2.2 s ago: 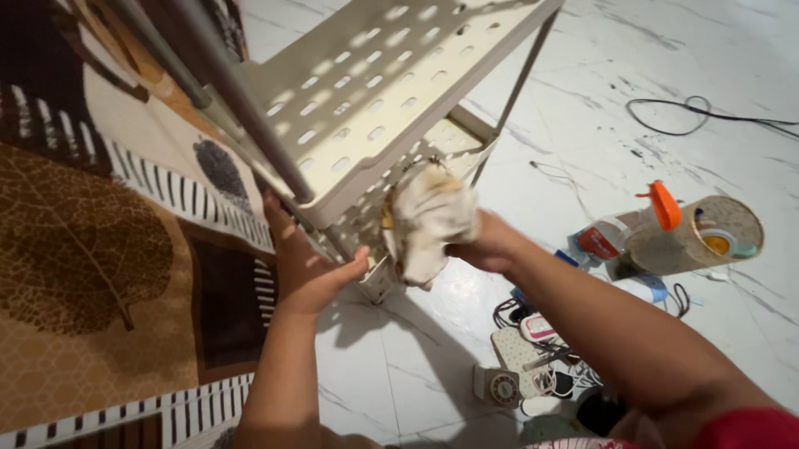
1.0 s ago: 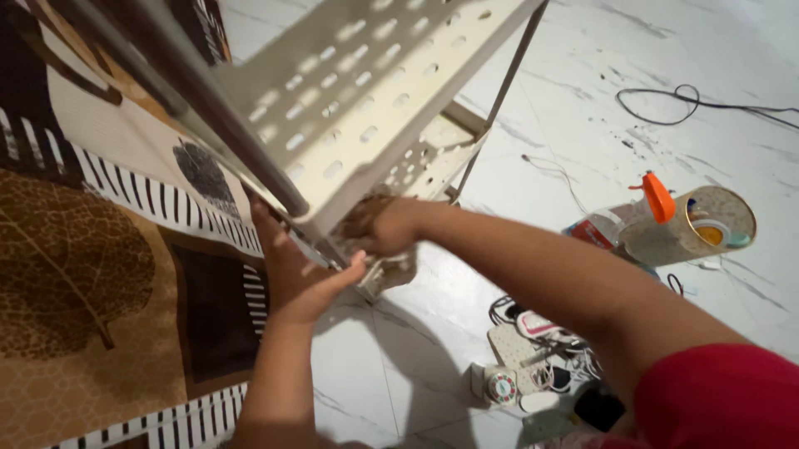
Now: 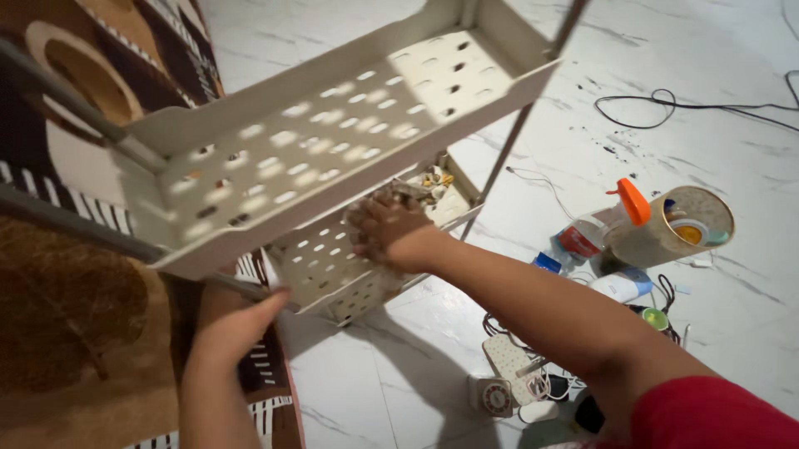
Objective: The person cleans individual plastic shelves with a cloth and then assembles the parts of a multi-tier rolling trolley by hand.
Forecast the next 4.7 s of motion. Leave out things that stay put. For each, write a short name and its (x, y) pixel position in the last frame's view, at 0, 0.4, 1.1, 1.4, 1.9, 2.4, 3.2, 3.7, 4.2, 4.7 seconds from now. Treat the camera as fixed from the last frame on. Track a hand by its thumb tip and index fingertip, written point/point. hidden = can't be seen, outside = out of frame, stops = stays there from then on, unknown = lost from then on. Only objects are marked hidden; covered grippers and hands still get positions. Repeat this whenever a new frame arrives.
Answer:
stained white cleaning cloth: (409, 200) (378, 206) (376, 206) (379, 202) (376, 205) (305, 263) (325, 245) (317, 247) (327, 243) (327, 247)
cream multi-tier rolling trolley: (350, 187) (320, 185) (320, 183) (314, 166) (319, 175) (327, 198) (325, 196) (325, 193) stops
left hand: (290, 290)/(250, 258) (424, 208)/(418, 184) (443, 199)/(426, 155) (451, 204)/(444, 185) (453, 210)/(456, 195) (391, 284)/(358, 273) (427, 185)/(423, 164) (404, 189)/(394, 184) (438, 196)/(434, 164) (438, 211)/(449, 199)
right hand: (363, 251)/(367, 212) (467, 183)/(472, 123) (446, 171)/(436, 148) (447, 166)/(444, 135) (461, 160)/(453, 139) (459, 162)/(452, 146) (457, 167)/(450, 155) stops

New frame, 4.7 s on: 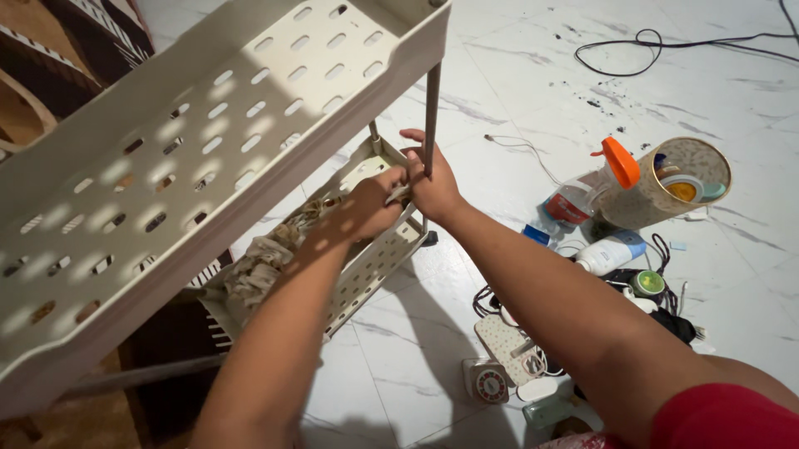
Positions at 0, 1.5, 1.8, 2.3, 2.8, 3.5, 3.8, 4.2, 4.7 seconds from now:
stained white cleaning cloth: (275, 256) (302, 215) (299, 221) (232, 274) (270, 242) (320, 220) (289, 239) (281, 233) (283, 235)
cream multi-tier rolling trolley: (262, 193) (256, 171) (245, 169) (262, 176) (243, 187) (253, 193) (263, 196) (264, 187) (268, 192)
left hand: (395, 204)/(407, 190) (375, 175)/(377, 163) (383, 182)/(381, 160) (321, 251)/(305, 273) (261, 195)/(260, 209) (179, 291)/(200, 288) (194, 290)/(191, 277) (198, 285)/(209, 276) (189, 283)/(190, 269)
right hand: (411, 154)/(403, 135) (403, 155)/(394, 145) (403, 154)/(392, 145) (412, 151)/(405, 139) (380, 211)/(399, 182) (292, 268)/(282, 258) (235, 303)/(219, 287) (231, 320)/(204, 290) (227, 324)/(206, 301)

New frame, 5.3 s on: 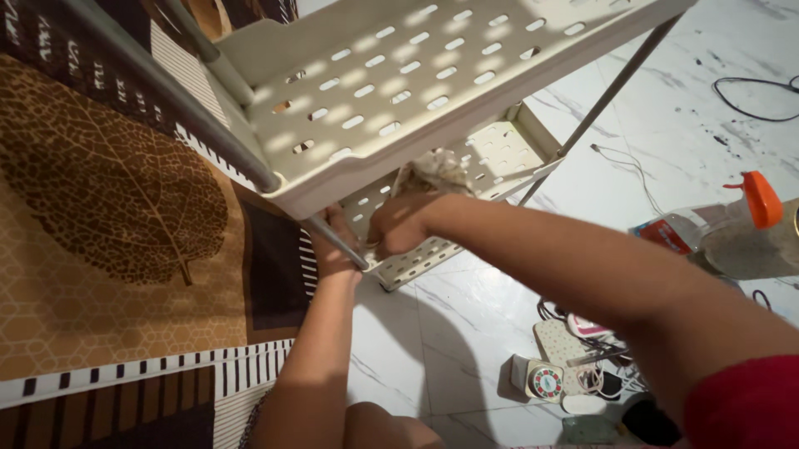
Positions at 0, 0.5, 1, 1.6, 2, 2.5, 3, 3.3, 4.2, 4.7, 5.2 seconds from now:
stained white cleaning cloth: (431, 175) (498, 152) (457, 174) (458, 174) (456, 169) (455, 167) (459, 170) (506, 149) (460, 169) (526, 150) (489, 168)
cream multi-tier rolling trolley: (418, 137) (418, 146) (412, 148) (410, 148) (406, 144) (405, 137) (407, 140) (425, 141) (412, 142) (436, 134) (442, 145)
left hand: (331, 203)/(334, 192) (337, 198)/(336, 195) (338, 202)/(338, 194) (334, 200)/(334, 189) (333, 201)/(331, 186) (332, 201)/(333, 192) (333, 199)/(335, 187) (342, 196)/(342, 195) (340, 195)/(335, 182) (352, 197)/(353, 192) (368, 194)/(370, 190)
right hand: (380, 258)/(378, 252) (409, 197)/(410, 190) (369, 235)/(346, 199) (374, 227)/(357, 201) (368, 248)/(349, 200) (360, 242)/(347, 213) (380, 256)/(387, 257) (458, 212)/(473, 209) (369, 229)/(358, 204) (499, 123)/(495, 119) (400, 206)/(386, 189)

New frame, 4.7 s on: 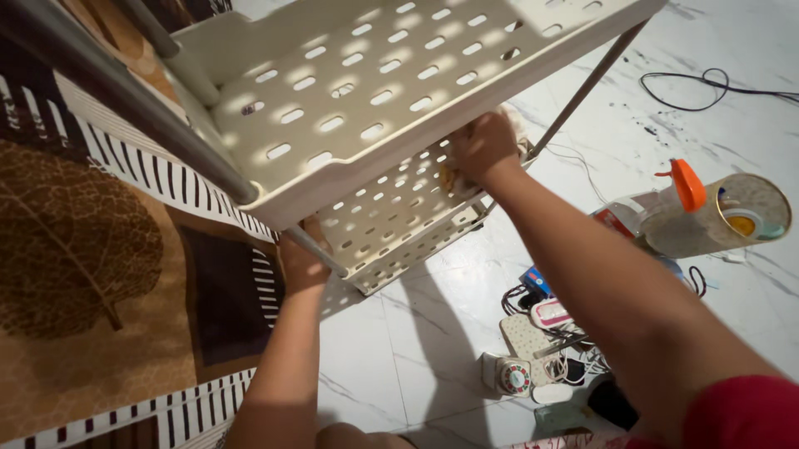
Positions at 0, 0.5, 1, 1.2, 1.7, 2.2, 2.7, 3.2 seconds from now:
stained white cleaning cloth: (481, 156) (447, 175) (479, 155) (474, 180) (488, 161) (473, 162) (377, 215) (517, 131)
cream multi-tier rolling trolley: (393, 143) (400, 154) (402, 163) (403, 176) (407, 174) (395, 162) (382, 147) (377, 147)
left hand: (313, 213)/(314, 207) (329, 208)/(331, 203) (326, 211)/(329, 204) (329, 212)/(333, 206) (333, 211)/(329, 198) (340, 214)/(332, 198) (327, 216)/(314, 197) (330, 218)/(317, 202)
right hand: (452, 130)/(448, 127) (362, 219)/(346, 202) (399, 193)/(388, 177) (388, 194)/(376, 177) (420, 174)/(411, 158) (475, 166)/(470, 146) (379, 254)/(368, 238) (559, 124)/(529, 124)

